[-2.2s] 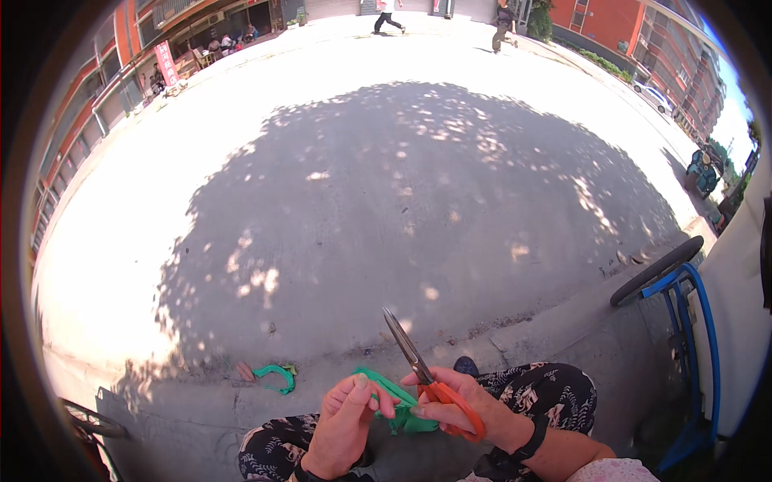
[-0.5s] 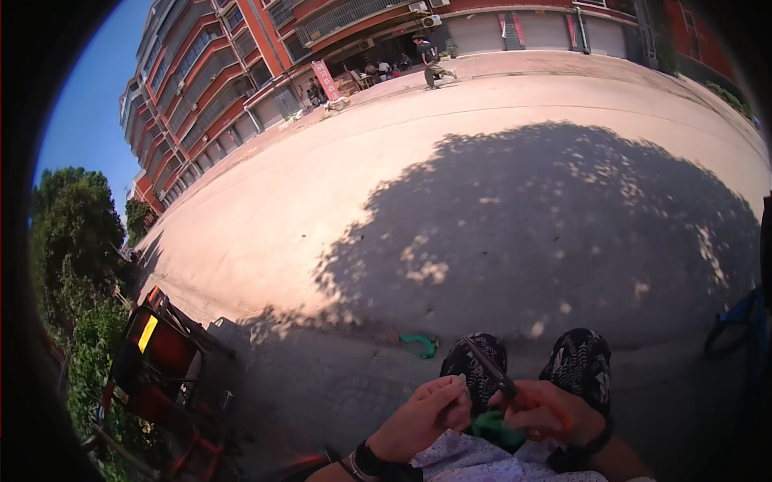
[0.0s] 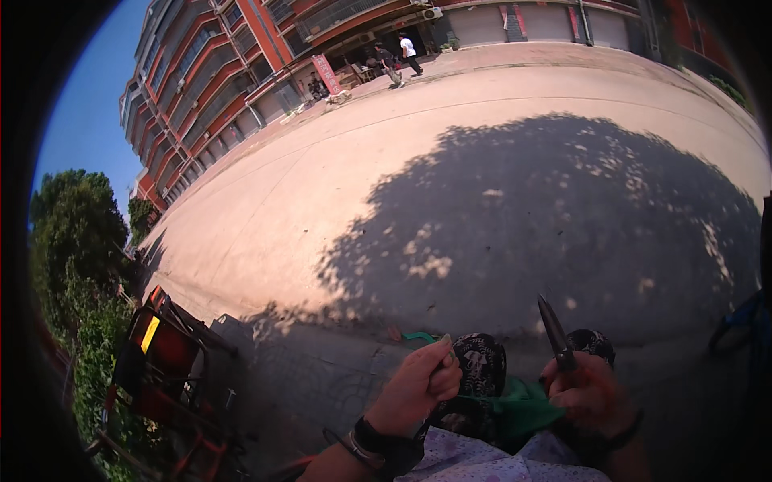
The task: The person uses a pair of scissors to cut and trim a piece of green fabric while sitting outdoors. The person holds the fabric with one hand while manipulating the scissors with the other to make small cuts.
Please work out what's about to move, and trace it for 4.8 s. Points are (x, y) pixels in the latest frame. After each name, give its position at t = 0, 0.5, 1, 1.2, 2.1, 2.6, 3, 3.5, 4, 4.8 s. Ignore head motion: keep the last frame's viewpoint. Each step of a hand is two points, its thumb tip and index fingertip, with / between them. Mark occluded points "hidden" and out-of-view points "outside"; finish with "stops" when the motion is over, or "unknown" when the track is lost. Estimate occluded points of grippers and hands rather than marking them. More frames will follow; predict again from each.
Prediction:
orange-handled scissors: (564, 359) (554, 375) (539, 365) (556, 353) (561, 358) (585, 336) (556, 358) (551, 360) (562, 339) (569, 334)
large green fabric piece: (521, 410) (514, 407) (511, 409) (524, 400) (535, 397) (479, 412) (476, 391) (461, 378) (483, 384) (488, 383)
left hand: (440, 336)/(442, 361) (447, 341)/(445, 367) (481, 349)/(479, 351) (491, 366)/(480, 340) (518, 399)/(520, 393) (350, 423)/(381, 407) (430, 363)/(418, 343) (509, 384)/(516, 370) (470, 359)/(468, 352) (461, 361)/(456, 359)
right hand: (557, 399)/(547, 377) (541, 415)/(533, 392) (532, 404)/(524, 378) (545, 390)/(539, 367) (550, 377)/(551, 353) (567, 359)/(573, 335) (553, 390)/(551, 358) (546, 379)/(548, 353) (548, 370)/(550, 346) (552, 362)/(557, 337)

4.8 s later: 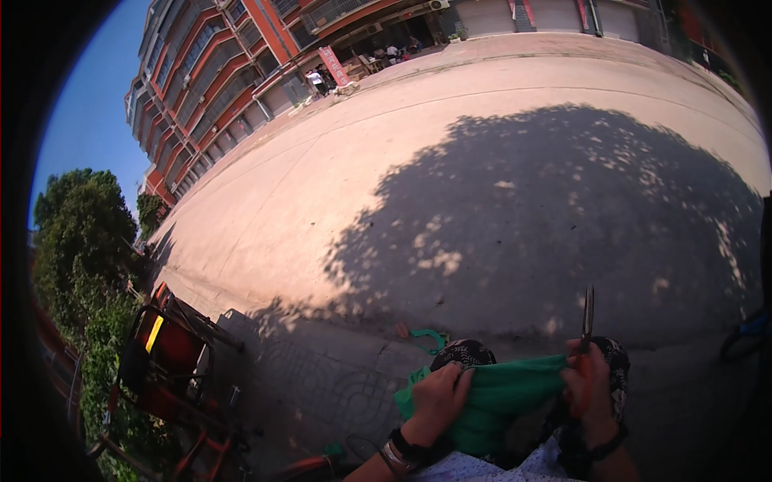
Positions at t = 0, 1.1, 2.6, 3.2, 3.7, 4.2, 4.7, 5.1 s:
orange-handled scissors: (585, 345) (534, 363) (500, 381) (514, 375) (506, 382) (508, 384) (507, 383) (516, 378)
large green fabric piece: (495, 398) (479, 423) (460, 397) (482, 413) (478, 416) (471, 412) (474, 416) (481, 422)
left hand: (467, 373)/(461, 371) (497, 389)/(499, 361) (455, 438)/(449, 432) (478, 404)/(479, 379) (476, 370)/(463, 342) (460, 355)/(452, 340) (466, 360)/(461, 345) (478, 372)/(473, 361)
right hand: (565, 375)/(571, 348) (521, 382)/(526, 363) (494, 396)/(499, 373) (501, 398)/(513, 373) (495, 404)/(503, 376) (497, 404)/(505, 382) (496, 403)/(505, 382) (504, 396)/(510, 379)

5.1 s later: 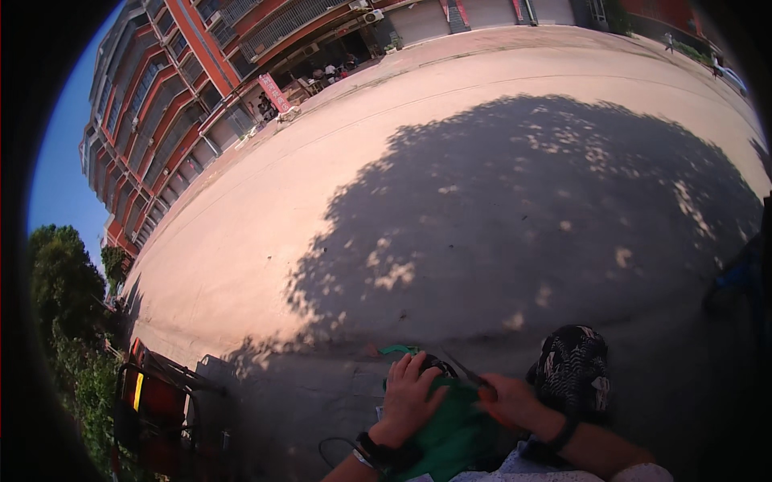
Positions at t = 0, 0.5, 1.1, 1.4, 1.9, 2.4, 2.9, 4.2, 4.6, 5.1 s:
orange-handled scissors: (480, 382) (481, 377) (483, 377) (478, 383) (478, 391) (472, 416) (456, 406) (453, 397) stops
large green fabric piece: (454, 431) (445, 431) (448, 434) (442, 432) (444, 427) (442, 429) (441, 426) (436, 412) stops
left hand: (439, 384)/(431, 374) (456, 376)/(450, 373) (444, 408)/(432, 373) (443, 399)/(428, 364) (428, 387)/(397, 361) (445, 404)/(386, 379) (446, 407)/(390, 380) (449, 406)/(395, 376) (445, 406)/(391, 374) (445, 408)/(399, 374)
right hand: (472, 402)/(475, 384) (473, 397)/(477, 378) (476, 406)/(482, 380) (472, 411)/(476, 382) (468, 414)/(469, 388) (477, 430)/(467, 426) (469, 395)/(461, 423) (459, 393)/(456, 414) (456, 390)/(461, 413) (465, 383)/(462, 409)

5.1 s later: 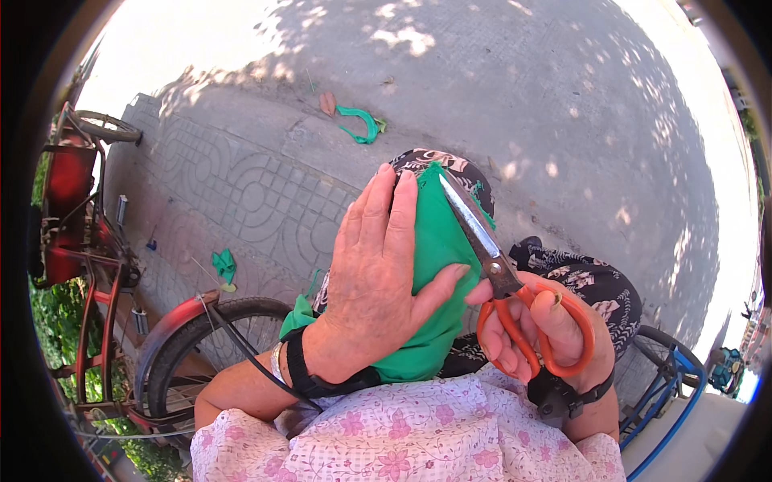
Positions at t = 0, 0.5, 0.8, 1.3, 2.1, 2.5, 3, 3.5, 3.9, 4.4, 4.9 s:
orange-handled scissors: (501, 274) (491, 285) (486, 289) (500, 259) (480, 289) (477, 285) (476, 297) (475, 299) (480, 279) (476, 301) (486, 291)
left hand: (445, 269)/(411, 174) (443, 270)/(393, 174) stops
right hand: (551, 286)/(478, 294) (532, 298)/(471, 307) (524, 300)/(464, 312) (544, 274)/(470, 286) (533, 286)/(456, 319) (516, 295)/(453, 314) (505, 320)/(459, 322) (502, 315)/(457, 323) (508, 300)/(457, 305) (502, 319)/(457, 325) (508, 316)/(465, 310)

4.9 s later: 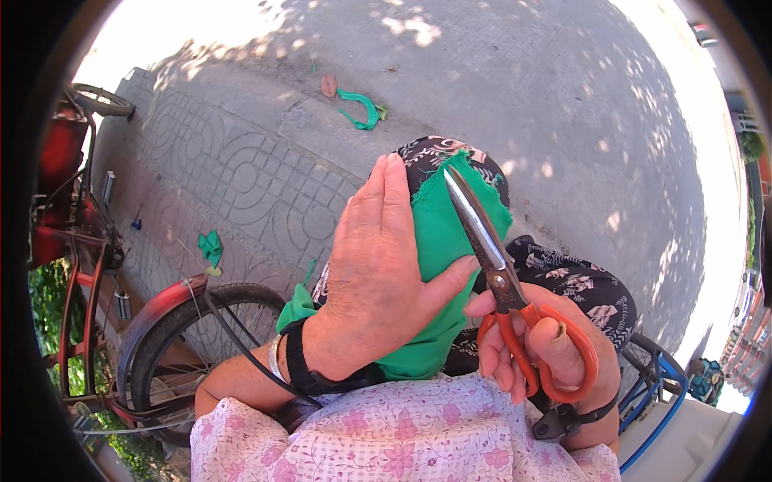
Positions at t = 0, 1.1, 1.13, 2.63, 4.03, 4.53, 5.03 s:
orange-handled scissors: (504, 287) (497, 295) (497, 296) (482, 301) (495, 303) (481, 293) (525, 282)
right hand: (530, 313)/(478, 304) (515, 327)/(475, 313) (515, 327)/(475, 312) (502, 333)/(461, 318) (518, 336)/(472, 318) (500, 327)/(461, 309) (585, 324)/(502, 282)

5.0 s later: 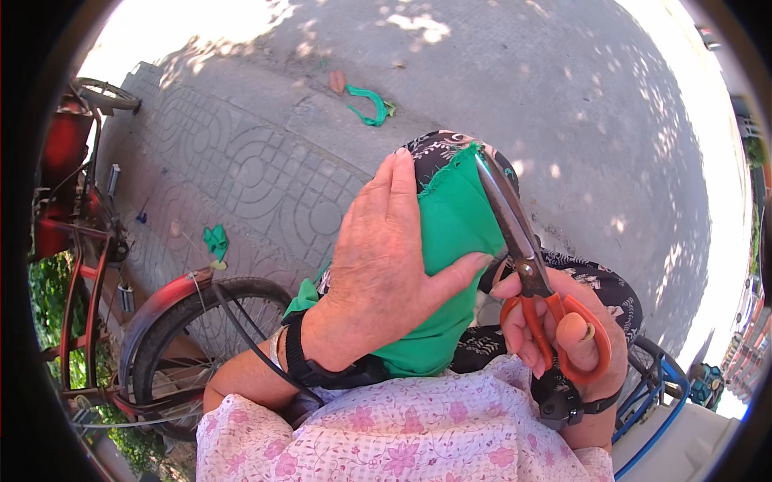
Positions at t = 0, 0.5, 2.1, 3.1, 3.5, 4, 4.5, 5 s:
orange-handled scissors: (533, 277) (507, 291) (511, 306) (500, 290) (509, 294) (508, 293) (500, 292) (501, 295)
large green fabric piece: (439, 258) hidden (430, 263) (431, 281) (429, 280) (432, 282) (433, 278) (430, 276)
right hand: (592, 319)/(510, 277) (539, 324)/(484, 308) (561, 349)/(491, 313) (525, 324)/(480, 303) (522, 338)/(489, 305) (520, 340)/(486, 302) (531, 329)/(478, 308) (522, 329)/(477, 307)

